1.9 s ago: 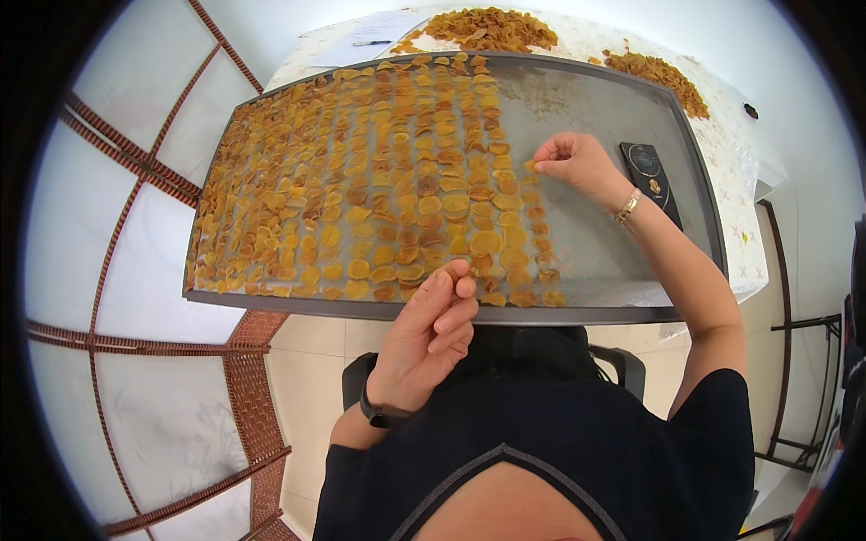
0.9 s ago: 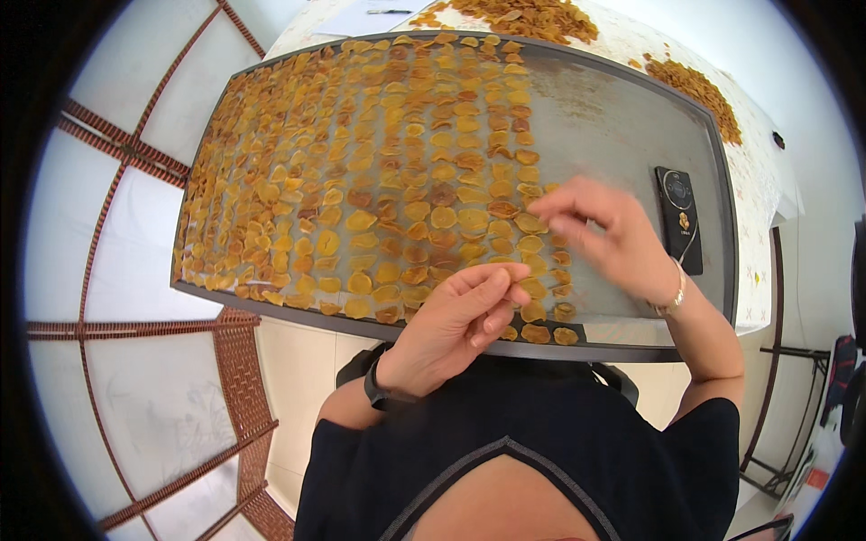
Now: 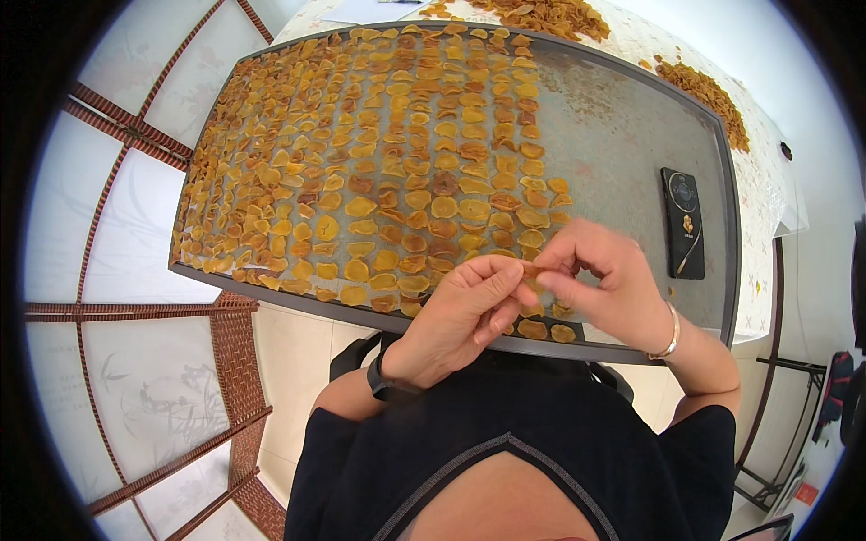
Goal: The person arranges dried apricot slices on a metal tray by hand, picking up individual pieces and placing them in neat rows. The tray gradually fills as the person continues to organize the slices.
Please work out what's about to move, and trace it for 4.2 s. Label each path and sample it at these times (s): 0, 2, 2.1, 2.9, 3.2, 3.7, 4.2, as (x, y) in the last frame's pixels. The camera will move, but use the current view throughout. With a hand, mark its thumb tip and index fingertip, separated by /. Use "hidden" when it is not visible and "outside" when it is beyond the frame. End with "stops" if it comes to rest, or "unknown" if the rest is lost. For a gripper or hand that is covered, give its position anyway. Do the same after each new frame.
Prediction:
handful of dried apricot slices: hidden hidden hidden (583, 25) (592, 42) (544, 290) (555, 284)
small brownish apricot slice: (529, 270) hidden hidden hidden (452, 316) hidden hidden
left hand: (506, 262)/(529, 271) (379, 263)/(397, 272) (380, 263)/(398, 272) (403, 263)/(423, 274) (459, 259)/(495, 259) (544, 243)/(577, 243) (550, 233)/(582, 230)
right hand: (546, 285)/(547, 265) (520, 25)/(559, 15) (519, 25)/(555, 14) (573, 9)/(580, 13) (586, 33)/(584, 29) (565, 306)/(547, 278) (588, 307)/(575, 278)

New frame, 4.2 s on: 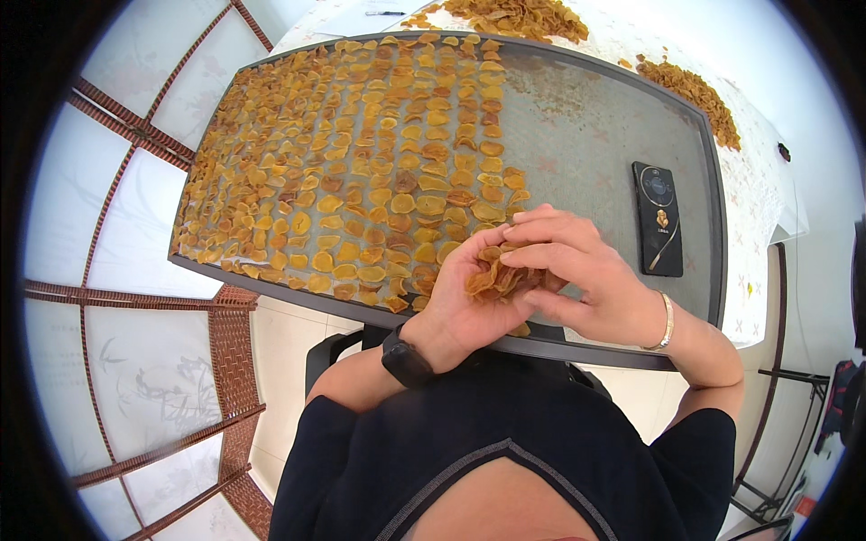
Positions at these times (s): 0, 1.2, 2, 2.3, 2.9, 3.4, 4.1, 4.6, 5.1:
handful of dried apricot slices: (502, 275) (482, 299) (475, 303) (477, 303) (479, 287) (478, 291) (474, 291) stops
large yellow apricot slice: hidden (482, 280) (477, 283) (479, 283) (478, 264) (477, 266) (475, 262) (535, 130) (523, 140)
left hand: (502, 227)/(533, 222) (472, 257)/(522, 248) (469, 259)/(520, 255) (472, 259)/(521, 254) (468, 250)/(512, 231) (469, 251)/(512, 242) (469, 250)/(514, 239) (459, 253)/(508, 232) (459, 253)/(511, 235)
right hand: (536, 298)/(515, 266) (541, 155)/(542, 162) (535, 159)/(535, 149) (531, 166)/(532, 152) (522, 272)/(506, 250) (510, 284)/(498, 254) (508, 274)/(504, 245) (546, 143)/(551, 130) (536, 151)/(536, 135)

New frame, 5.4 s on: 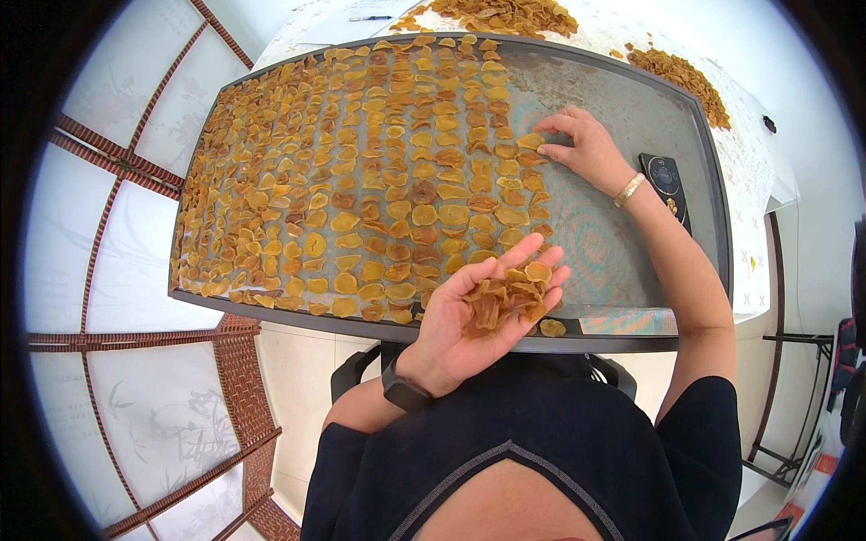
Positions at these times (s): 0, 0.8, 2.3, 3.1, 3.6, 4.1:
oval amber apricot slice: hidden hidden hidden hidden (524, 275) (530, 118)
left hand: (494, 261)/(539, 237) (492, 258)/(536, 233) (499, 256)/(540, 222) (494, 255)/(534, 220) (493, 257)/(528, 229) (485, 259)/(521, 226)
right hand: (545, 149)/(541, 131) (545, 143)/(550, 140) (516, 320)/(511, 312) (528, 333)/(506, 317) (540, 280)/(530, 262) (542, 113)/(541, 118)

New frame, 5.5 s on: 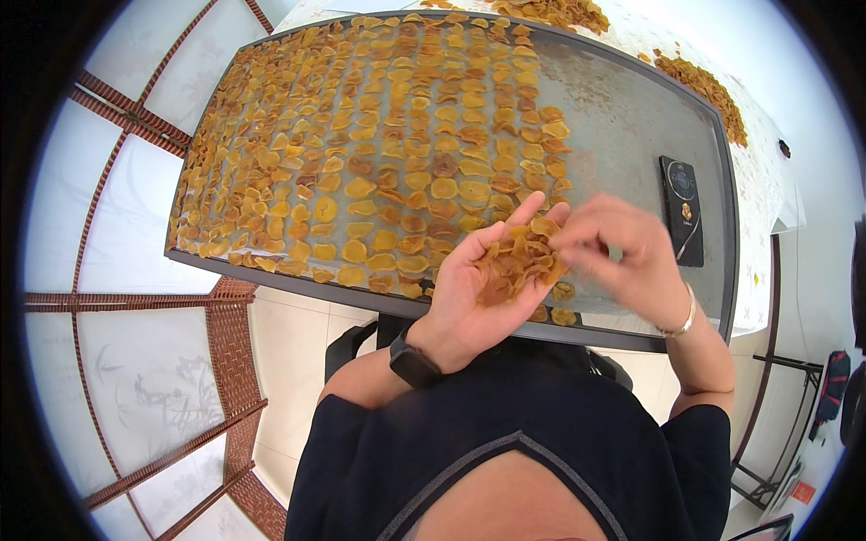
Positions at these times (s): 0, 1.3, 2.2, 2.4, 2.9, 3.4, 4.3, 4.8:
dark orange apricot slice: hidden (574, 196) (549, 98) stops
left hand: (504, 225)/(543, 195) (507, 234)/(547, 205) (505, 235)/(543, 207) (506, 235)/(543, 208) (508, 234)/(549, 209) (508, 232)/(550, 211) (501, 222)/(537, 190) (505, 226)/(546, 196)
right hand: (569, 253)/(562, 240) (588, 195)/(589, 189) (561, 103)/(563, 99) (561, 105)/(562, 100) (566, 100)/(564, 92) (557, 96)/(557, 91) (548, 276)/(538, 259) (532, 295)/(526, 285)

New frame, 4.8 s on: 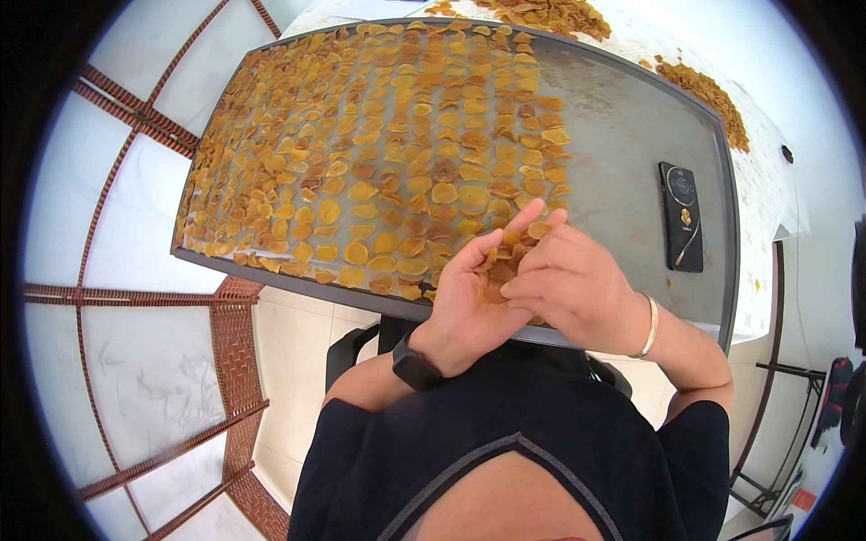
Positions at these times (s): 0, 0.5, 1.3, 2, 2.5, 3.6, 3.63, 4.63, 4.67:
pale-rimmed round apricot slice: (539, 230) (538, 234) (537, 240) (529, 224) (536, 231) (551, 82) stops
right hand: (527, 298)/(521, 288) (572, 90)/(570, 90) (560, 84)/(559, 81) (567, 256)/(559, 237) (559, 248)/(553, 230) (562, 84)/(561, 77) stops

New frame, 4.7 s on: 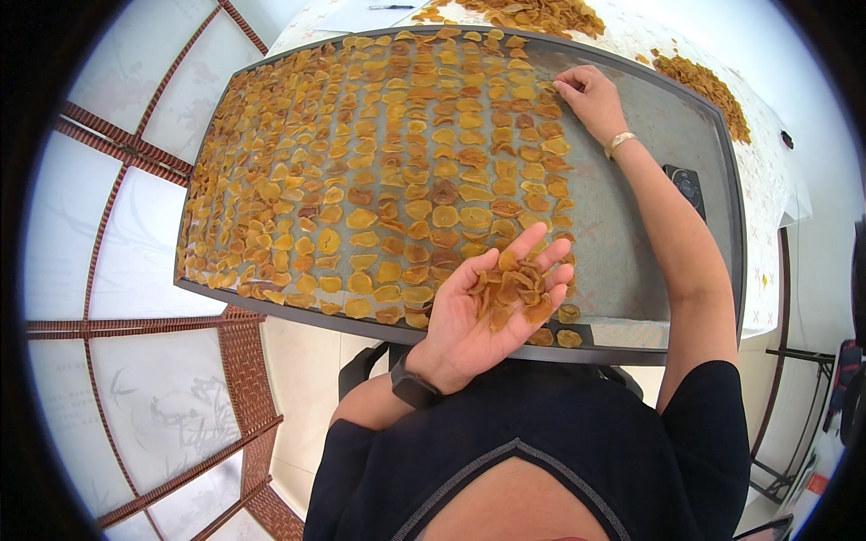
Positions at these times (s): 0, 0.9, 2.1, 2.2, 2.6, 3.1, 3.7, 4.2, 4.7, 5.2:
handful of dried apricot slices: (511, 291) (510, 288) (527, 272) (522, 273) (508, 283) (508, 276) (517, 278) (527, 273) (529, 288) (529, 287)
small golden apricot slice: hidden hidden (602, 275) (628, 193) (554, 71) (544, 73) stops
left hand: (495, 251)/(541, 223) (492, 252)/(535, 221) (514, 238)/(549, 211) (512, 237)/(544, 212) (507, 239)/(537, 236) (494, 229)/(536, 237) (503, 230)/(542, 224) (510, 234)/(541, 210) (520, 247)/(558, 216) (516, 249)/(548, 235)
right hand: (558, 84)/(561, 82) (557, 81)/(561, 78) (588, 242)/(588, 236) (596, 168)/(592, 168) (549, 68)/(550, 70) (547, 72)/(549, 74) (556, 67)/(554, 63) (569, 258)/(560, 244) (573, 286)/(560, 277) (570, 287)/(557, 275)

